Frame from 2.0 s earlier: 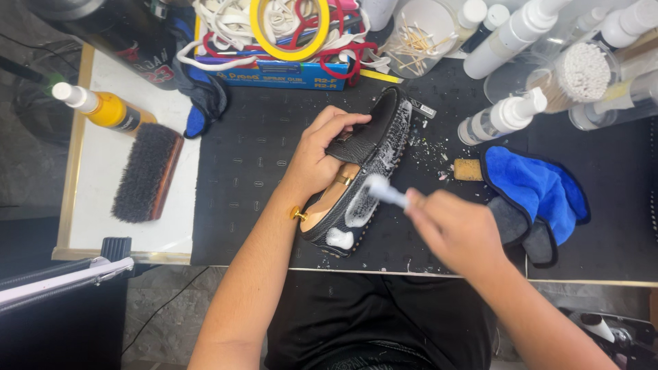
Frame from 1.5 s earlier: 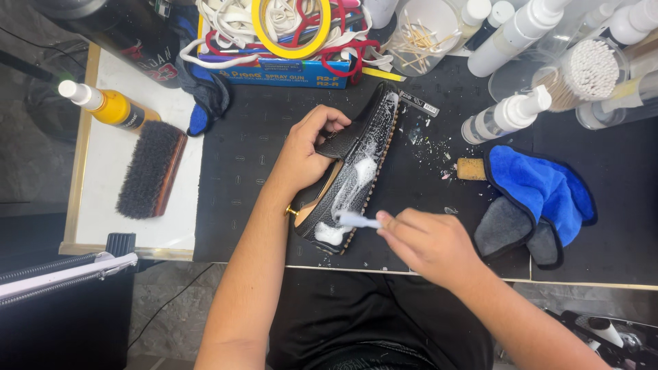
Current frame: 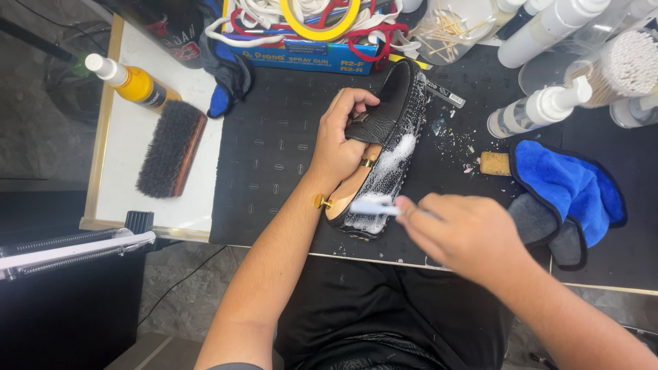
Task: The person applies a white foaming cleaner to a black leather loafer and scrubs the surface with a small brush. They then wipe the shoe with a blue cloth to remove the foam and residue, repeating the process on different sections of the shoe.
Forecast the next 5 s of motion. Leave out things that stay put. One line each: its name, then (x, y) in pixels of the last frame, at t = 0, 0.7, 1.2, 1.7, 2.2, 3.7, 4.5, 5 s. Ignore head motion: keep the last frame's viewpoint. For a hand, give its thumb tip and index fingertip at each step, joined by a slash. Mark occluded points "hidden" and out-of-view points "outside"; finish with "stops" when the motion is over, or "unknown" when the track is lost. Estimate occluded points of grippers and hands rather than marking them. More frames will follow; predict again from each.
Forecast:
pale blue toothbrush: (393, 210) (374, 230) (363, 229) (393, 203) (424, 181) (457, 109) (444, 113) (431, 189)
left hand: (377, 128)/(374, 104) (383, 126)/(375, 104) (382, 125)/(376, 103) (382, 128)/(375, 103) (378, 126)/(375, 106) (379, 127)/(378, 104) (374, 123)/(365, 112) (341, 165)/(340, 128)
right hand: (403, 230)/(398, 213) (401, 234)/(383, 214) (377, 234)/(374, 214) (400, 210)/(407, 200) (422, 197)/(429, 191) (458, 122)/(463, 115) (444, 127)/(448, 113) (434, 201)/(433, 184)

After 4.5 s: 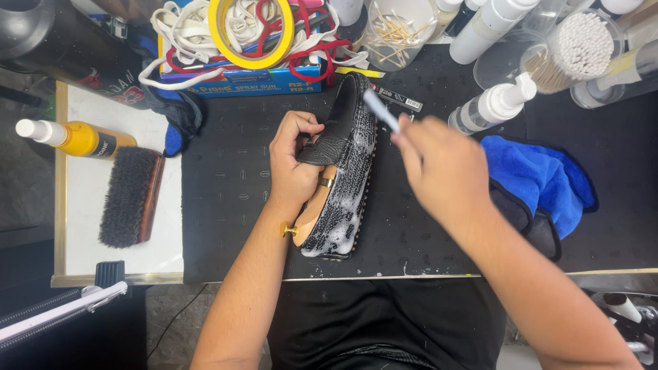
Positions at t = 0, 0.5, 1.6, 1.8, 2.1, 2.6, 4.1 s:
pale blue toothbrush: (395, 124) (394, 202) (350, 267) (354, 255) (357, 260) (361, 272) (393, 235)
left hand: (332, 141)/(320, 132) (306, 185)/(301, 149) (304, 250)/(309, 226) (306, 250)/(311, 226) (314, 251)/(313, 222) (326, 255)/(324, 231) (306, 282)/(316, 260)
right hand: (397, 139)/(400, 124) (399, 213)/(394, 196) (383, 272)/(353, 254) (385, 265)/(359, 250) (381, 267)/(358, 254) (388, 279)/(361, 262) (398, 243)/(390, 225)

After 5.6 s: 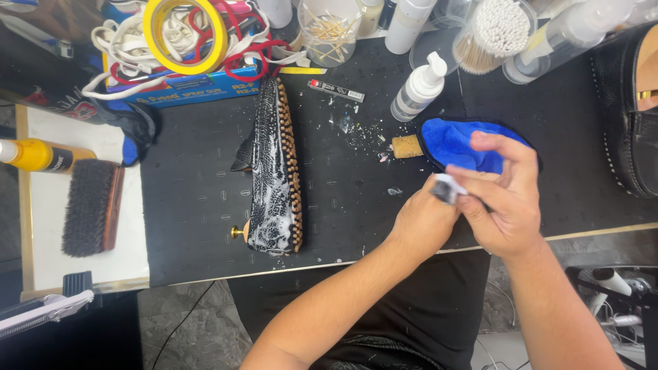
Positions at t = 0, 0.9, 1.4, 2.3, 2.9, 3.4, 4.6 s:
black leather loafer with wooden shoe tree: (272, 168) (272, 168) (287, 166) stops
pale blue toothbrush: (459, 189) (299, 221) (316, 225) (320, 228) (319, 188) (319, 233) (325, 196)
blue and gray microfiber cloth: (468, 152) (472, 167) stops
left hand: (457, 207)/(454, 199) (214, 240)/(214, 222) (246, 238)/(241, 231) (252, 216)/(261, 199) (251, 234)/(267, 194) (239, 240)/(271, 197) (246, 232)/(265, 187)
right hand: (459, 196)/(457, 178) (316, 229)/(306, 221) (319, 228)/(326, 230) (334, 235)/(333, 227) (325, 201)/(329, 200) (324, 233)/(329, 230) (326, 203)/(337, 201)

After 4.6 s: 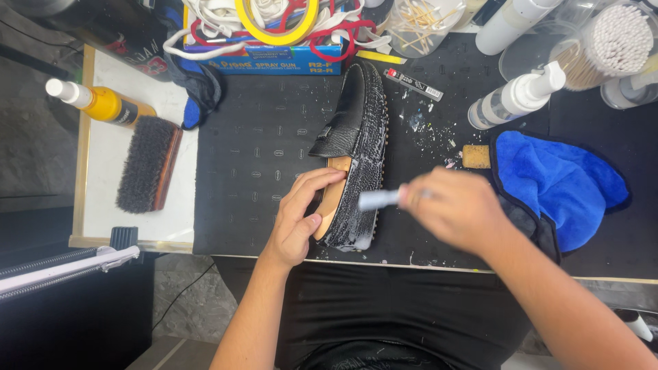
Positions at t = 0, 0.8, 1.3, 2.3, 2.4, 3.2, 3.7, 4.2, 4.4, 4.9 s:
pale blue toothbrush: (399, 196) (412, 163) (411, 90) (375, 234) (384, 224) (356, 253) (361, 245) (379, 229) (354, 254) (382, 258)
left hand: (316, 221)/(337, 176) (324, 212)/(341, 176) (319, 216)/(340, 175) (315, 222)/(337, 179) (315, 222)/(336, 180) (322, 216)/(340, 177) (300, 232)/(345, 180) (302, 233)/(349, 180) (302, 229)/(349, 180) (312, 207)/(343, 180)
right hand: (399, 204)/(411, 204) (423, 178)/(426, 177) (421, 106)/(420, 96) (394, 244)/(390, 234) (392, 237)/(393, 230) (371, 255)/(374, 249) (379, 255)/(381, 251) (383, 240)/(384, 235) (372, 257)/(372, 252) (387, 259)/(396, 254)

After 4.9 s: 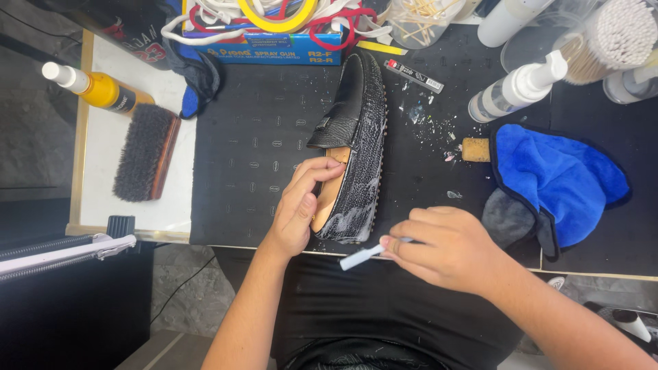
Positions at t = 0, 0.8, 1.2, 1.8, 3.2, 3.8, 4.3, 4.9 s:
black leather loafer with wooden shoe tree: (353, 149) (350, 147) (350, 148) (350, 147) (354, 164) stops
pale blue toothbrush: (379, 248) (397, 162) (360, 249) (380, 224) (420, 120) (413, 146) (430, 100) (423, 112)
left hand: (308, 194)/(342, 169) (309, 201)/(337, 170) (309, 200)/(337, 169) (308, 204)/(336, 170) (296, 212)/(336, 175) (298, 207)/(331, 167) stops
right hand: (384, 249)/(394, 244) (407, 180)/(406, 169) (384, 261)/(370, 241) (390, 234)/(385, 225) (427, 133)/(434, 139) (422, 164)/(420, 152) (436, 115)/(435, 114) (429, 126)/(430, 126)

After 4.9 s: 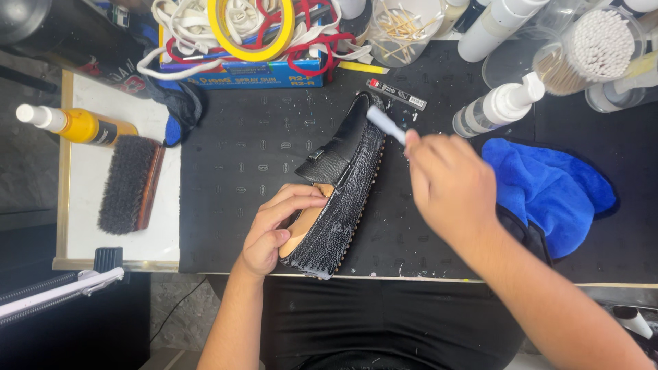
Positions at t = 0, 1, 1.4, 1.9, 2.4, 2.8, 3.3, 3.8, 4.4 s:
pale blue toothbrush: (403, 137) (412, 116) (393, 170) (363, 236) (401, 163) (396, 145) (379, 240) (339, 291) (370, 270)
left hand: (286, 240)/(322, 203) (264, 232)/(312, 203) (257, 232)/(306, 202) (275, 246)/(308, 209) (273, 247)/(275, 234) (280, 242)/(283, 247) (293, 238)/(300, 252) (278, 250)/(293, 247) (277, 240)/(293, 247)
right hand: (409, 150)/(411, 150) (422, 128)/(414, 117) (399, 185)/(401, 182) (377, 234)/(378, 229) (402, 182)/(405, 175) (402, 161)/(402, 148) (384, 258)/(379, 244) (365, 300)/(347, 283) (380, 276)/(382, 271)

